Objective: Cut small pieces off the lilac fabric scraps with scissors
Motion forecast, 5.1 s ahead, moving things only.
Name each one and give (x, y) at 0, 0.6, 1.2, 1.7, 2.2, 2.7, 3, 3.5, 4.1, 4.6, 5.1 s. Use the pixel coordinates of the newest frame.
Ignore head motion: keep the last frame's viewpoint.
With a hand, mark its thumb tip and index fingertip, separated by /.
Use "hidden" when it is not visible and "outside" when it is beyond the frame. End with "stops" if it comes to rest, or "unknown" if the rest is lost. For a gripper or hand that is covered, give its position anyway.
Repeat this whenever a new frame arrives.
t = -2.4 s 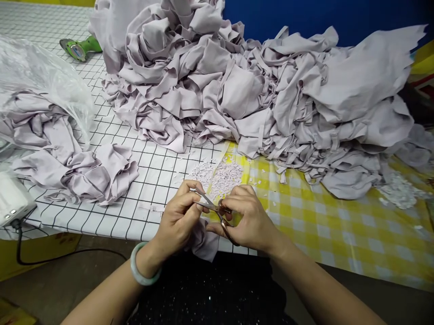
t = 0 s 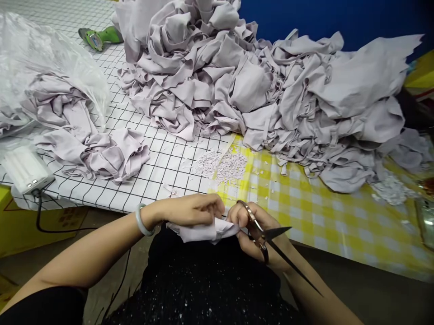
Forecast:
metal scissors: (266, 237) (297, 244) (281, 233) (231, 188) (230, 176) (227, 192) (226, 190) (227, 190) (232, 191) (249, 207) outside
lilac fabric piece: (205, 231) (214, 232) (218, 241) (209, 225) (211, 224) (201, 218) (211, 214) (213, 212) (219, 212) (212, 214) (324, 173)
left hand: (212, 217)/(220, 217) (207, 214)/(219, 218) (215, 184)/(213, 201) (179, 202)/(187, 203) (202, 207)/(209, 218) (206, 178)/(211, 192) (215, 177)/(219, 190) (219, 178)/(223, 191) (228, 179)/(232, 193) (218, 177)/(221, 191) (322, 163)/(335, 134)
right hand: (235, 233)/(243, 230) (253, 235)/(263, 236) (244, 246)/(250, 228) (210, 198)/(219, 191) (207, 187)/(217, 178) (204, 199)/(212, 192) (213, 204)/(230, 197) (215, 201)/(235, 200) (222, 195)/(240, 205) (221, 220)/(229, 197) (375, 128)/(383, 128)

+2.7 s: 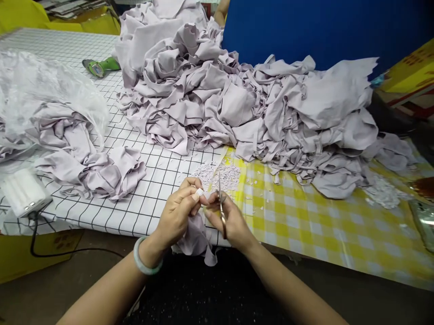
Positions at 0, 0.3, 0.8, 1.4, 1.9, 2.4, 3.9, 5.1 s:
metal scissors: (221, 206) (221, 203) (222, 203) (227, 204) (244, 220) (408, 166) (164, 187) (199, 203)
lilac fabric piece: (195, 235) (205, 230) (207, 227) (212, 228) (206, 230) (304, 186) hidden hidden
lilac fabric piece: (123, 172) (123, 172) (123, 172) (123, 172) (123, 172) (123, 172) (142, 185) (136, 203)
left hand: (199, 193)/(205, 207) (208, 192)/(212, 205) (211, 193)/(217, 205) (220, 194)/(225, 207) (211, 192)/(215, 206) (302, 176)/(311, 149) (133, 204)/(139, 202) (175, 193)/(183, 205)
right hand: (199, 214)/(207, 206) (208, 218)/(225, 210) (210, 215)/(230, 214) (217, 208)/(235, 218) (217, 235)/(224, 210) (338, 146)/(348, 144) (153, 199)/(158, 187) (185, 221)/(203, 213)

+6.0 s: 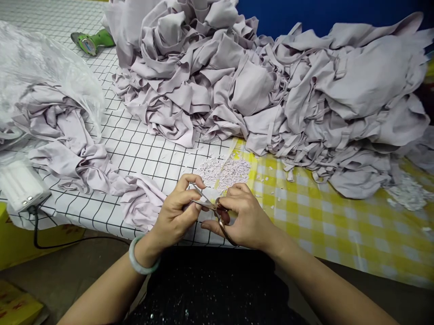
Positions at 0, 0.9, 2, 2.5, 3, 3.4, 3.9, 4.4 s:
metal scissors: (214, 208) (259, 207) (180, 180) (182, 167) (199, 203) (217, 207) (223, 206) (244, 197)
lilac fabric piece: (144, 202) (174, 202) hidden hidden hidden (157, 223) (192, 212) (208, 207)
left hand: (203, 201)/(205, 212) (234, 206)/(237, 217) (141, 202)/(148, 204) (146, 219)/(154, 229) (173, 190)/(183, 204) (199, 197)/(204, 211) (212, 199)/(219, 212) (214, 194)/(218, 208)
right hand: (201, 223)/(228, 223) (233, 219)/(241, 212) (159, 201)/(164, 190) (156, 186)/(167, 177) (181, 213)/(195, 205) (202, 221)/(228, 222) (210, 215)/(233, 222) (230, 205)/(248, 212)

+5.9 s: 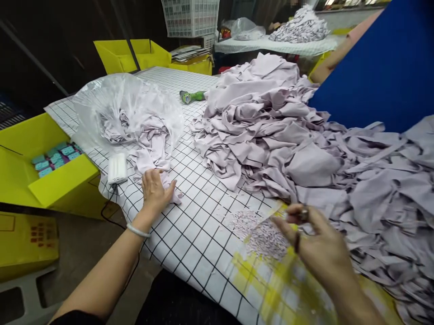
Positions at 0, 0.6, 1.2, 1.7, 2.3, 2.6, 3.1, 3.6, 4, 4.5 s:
metal scissors: hidden (213, 223) (203, 216) (213, 201) (230, 244) (238, 253) (244, 256) (277, 274) (261, 272) (256, 314)
lilac fabric piece: (161, 183) (172, 192) (166, 193) (176, 209) (170, 217) (177, 217) (181, 218) (190, 220) (195, 234) (195, 263)
lilac fabric piece: hidden hidden hidden (170, 171) (170, 171) (170, 171) (170, 171) (170, 171) (170, 171) (173, 180)
left hand: (178, 185)/(177, 180) (161, 201)/(160, 198) (167, 201)/(168, 209) (181, 232)/(185, 244) (215, 226)/(218, 242) (229, 237)/(229, 253) (235, 244)/(239, 260) (258, 257)/(258, 270) (179, 215)/(181, 212) (175, 199)/(185, 196)

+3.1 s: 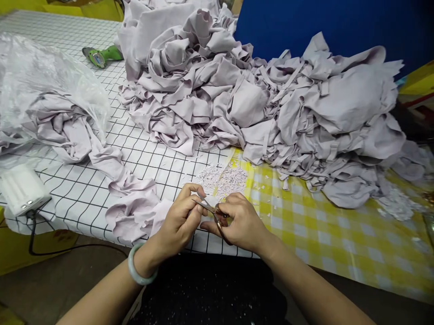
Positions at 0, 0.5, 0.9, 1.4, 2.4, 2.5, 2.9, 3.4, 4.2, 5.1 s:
metal scissors: (214, 210) (242, 208) (230, 215) (234, 248) (196, 208) (169, 213) (180, 182) (209, 179) (227, 210) (240, 208)
lilac fabric piece: (137, 211) (152, 207) (163, 218) (173, 243) (168, 262) (156, 263) (138, 226) (158, 214) (172, 221) (196, 204)
lilac fabric piece: (107, 160) (107, 160) (107, 160) (116, 174) stops
left hand: (201, 205)/(208, 217) (223, 205)/(226, 216) (138, 208)/(139, 203) (129, 194)/(141, 184) (142, 212)/(147, 218) (133, 224)/(134, 230) (138, 232)/(166, 241) (176, 227)/(187, 231) (211, 200)/(219, 215) (232, 196)/(238, 209)
right hand: (199, 224)/(226, 227) (229, 215)/(246, 222) (208, 223)/(216, 211) (210, 244)/(218, 246) (171, 232)/(177, 214) (152, 233)/(160, 218) (143, 194)/(151, 194) (171, 191)/(179, 190) (211, 225)/(227, 220) (224, 216)/(246, 223)

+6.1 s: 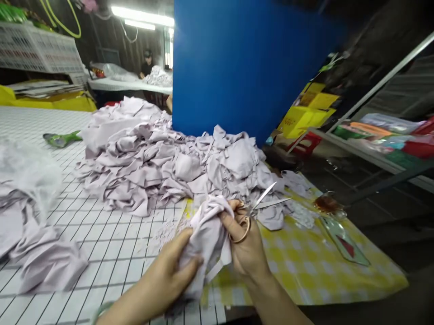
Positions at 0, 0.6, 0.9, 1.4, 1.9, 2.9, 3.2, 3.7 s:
metal scissors: (251, 211) (233, 183) (166, 242) (143, 258) (122, 238) (156, 268) (172, 270) (178, 269)
lilac fabric piece: (51, 262) (51, 262) (79, 260) (84, 267) (90, 284) (81, 297) (98, 290) (107, 284)
left hand: (201, 255)/(203, 230) (136, 233)/(135, 220) (94, 283)/(99, 278) (56, 235)/(62, 235) (69, 305)/(79, 306) (122, 262)/(130, 284) (149, 262)/(153, 287) (160, 262)/(167, 282)
right hand: (220, 208)/(228, 213) (224, 189)/(233, 186) (154, 245)/(166, 229) (123, 279)/(140, 255) (101, 264)/(114, 251) (136, 298)/(154, 281) (156, 302)/(182, 286) (163, 296)/(190, 286)

